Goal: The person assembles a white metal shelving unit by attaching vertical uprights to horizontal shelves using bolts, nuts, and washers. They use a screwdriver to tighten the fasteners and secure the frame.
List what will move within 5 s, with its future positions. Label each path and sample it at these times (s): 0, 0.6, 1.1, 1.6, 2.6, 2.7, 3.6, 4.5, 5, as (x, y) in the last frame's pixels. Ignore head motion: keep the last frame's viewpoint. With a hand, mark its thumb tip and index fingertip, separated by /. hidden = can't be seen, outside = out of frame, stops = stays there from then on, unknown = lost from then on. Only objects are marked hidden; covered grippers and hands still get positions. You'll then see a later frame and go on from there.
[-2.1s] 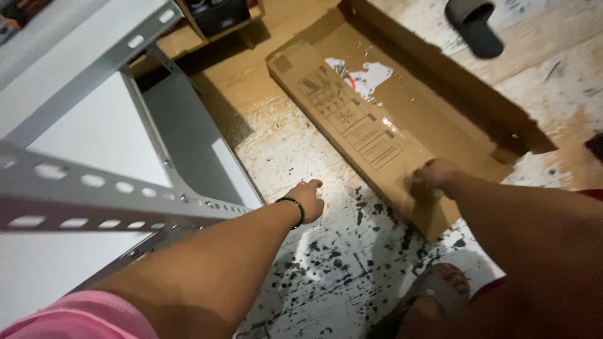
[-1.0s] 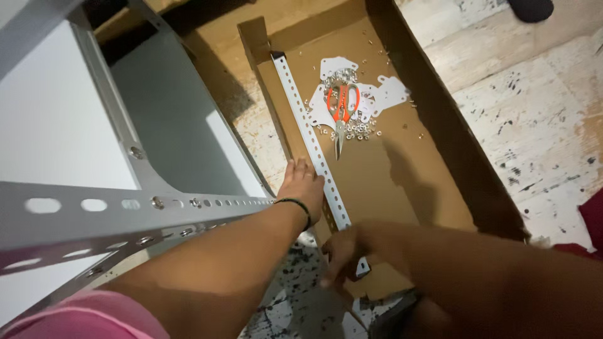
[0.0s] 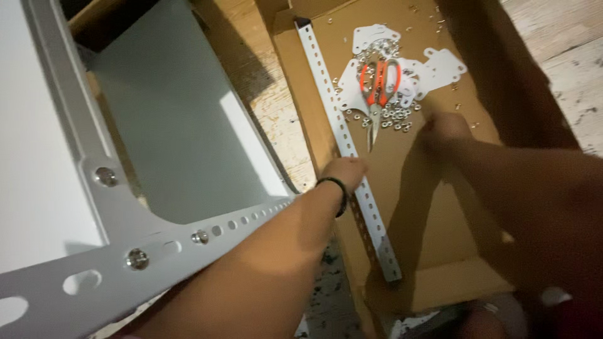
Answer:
left hand: (362, 167)/(361, 168) (346, 161)/(351, 162) (340, 154)/(346, 157) (347, 156)/(356, 157) (346, 157)/(358, 155) (345, 158)/(356, 157) (349, 162)/(353, 165) (349, 160)/(354, 161) (351, 157)/(356, 157)
right hand: (426, 134)/(429, 131) (404, 128)/(407, 119) (407, 134)/(414, 129) (403, 131)/(413, 124) (415, 136)/(418, 136) (431, 131)/(442, 116) (411, 138)/(411, 138) (392, 133)/(388, 121) (404, 132)/(403, 133)

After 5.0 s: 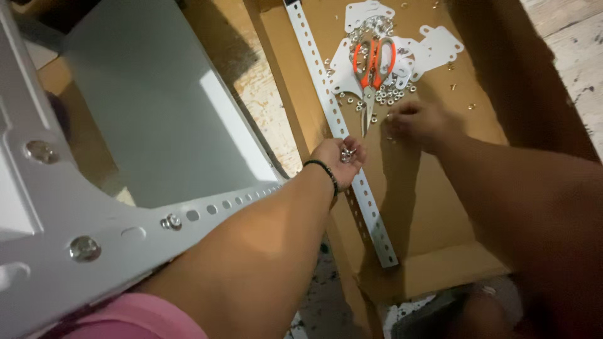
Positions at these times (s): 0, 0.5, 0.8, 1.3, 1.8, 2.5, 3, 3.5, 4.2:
white slotted metal upright: (340, 132) (340, 132) (340, 132) (349, 127) (355, 131) (351, 132) (387, 102) hidden hidden
handful of small bolts and nuts: (347, 154) (346, 154) (344, 159) (330, 169) (324, 175) (323, 191) hidden hidden hidden
left hand: (341, 143)/(347, 143) (337, 139)/(351, 140) (334, 139)/(350, 141) (332, 147)/(331, 152) (327, 153)/(338, 155) (325, 158)/(340, 155) (326, 176)/(349, 161) (58, 250)/(81, 274) outside
right hand: (393, 115)/(393, 117) (392, 120)/(387, 125) (362, 150)/(353, 155) (362, 198)/(376, 202) (356, 205)/(364, 202) (370, 187)/(376, 186) (358, 197)/(374, 189) (112, 183)/(161, 99) outside

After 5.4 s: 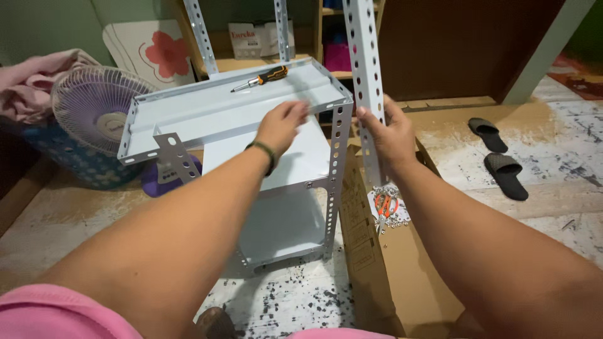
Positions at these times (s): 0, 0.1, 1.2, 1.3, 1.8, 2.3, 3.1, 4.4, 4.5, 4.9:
white slotted metal upright: (366, 61) (369, 47) (324, 41) (328, 43) (342, 45) (340, 43) (338, 37) (341, 40) stops
left hand: (300, 108)/(305, 110) (318, 73)/(326, 74) (320, 45)/(326, 39) (325, 46)/(331, 44) (335, 46)/(344, 55) (324, 114)/(328, 112) (329, 113)/(327, 112) stops
right hand: (360, 112)/(366, 98) (361, 92)/(368, 72) (336, 133)/(327, 113) (335, 128)/(328, 115) (337, 124)/(329, 116) (335, 123)/(325, 113) (337, 127)/(326, 115) (358, 90)/(335, 110) (355, 87)/(335, 108) (342, 89)/(331, 101)

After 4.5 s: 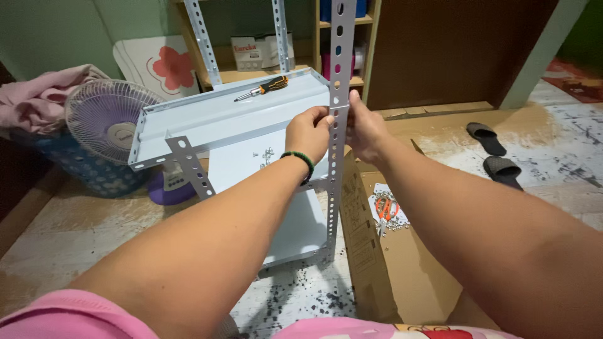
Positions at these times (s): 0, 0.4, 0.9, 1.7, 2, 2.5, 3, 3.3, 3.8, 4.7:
white slotted metal upright: (342, 51) (341, 53) (345, 57) stops
left hand: (330, 119)/(331, 114) (333, 119)/(331, 116) (306, 119)/(309, 113) (300, 155)/(296, 150) (332, 160)/(330, 159) (339, 161)/(330, 159) (340, 155)/(326, 143) (341, 156)/(327, 140) (341, 155)/(333, 146) (266, 144)/(266, 133)
right hand: (354, 93)/(335, 112) (342, 95)/(332, 107) (342, 90)/(333, 98) (348, 96)/(341, 106) stops

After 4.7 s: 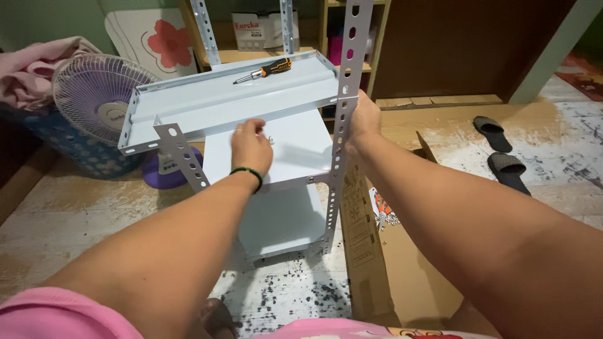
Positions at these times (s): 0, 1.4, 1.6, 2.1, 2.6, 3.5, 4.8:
left hand: (261, 135)/(262, 123) (345, 109)/(342, 108) (347, 106)/(328, 100) (342, 107)/(337, 102) (340, 105)/(334, 102) (256, 146)/(257, 143) (327, 90)/(328, 89)
right hand: (353, 86)/(346, 99) (351, 93)/(343, 99) (352, 91)/(343, 97) (347, 91)/(337, 97) (355, 107)/(340, 107) (345, 109)/(343, 102) (343, 110)/(340, 101)

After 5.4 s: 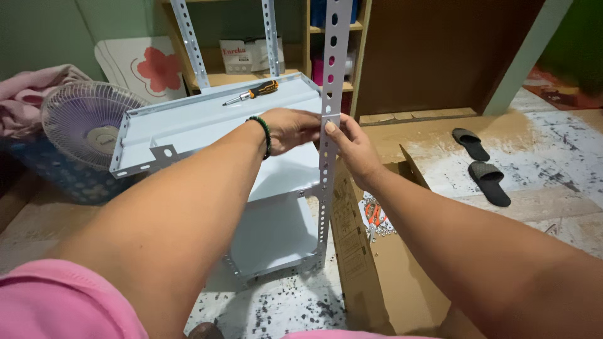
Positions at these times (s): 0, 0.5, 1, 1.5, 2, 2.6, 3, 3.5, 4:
left hand: (326, 121)/(330, 124) (327, 119)/(328, 122) (325, 117)/(324, 123) (322, 116)/(323, 119) (322, 114)/(323, 120) (309, 135)/(304, 148) (319, 123)/(319, 127) (321, 104)/(322, 116) (324, 118)/(316, 134)

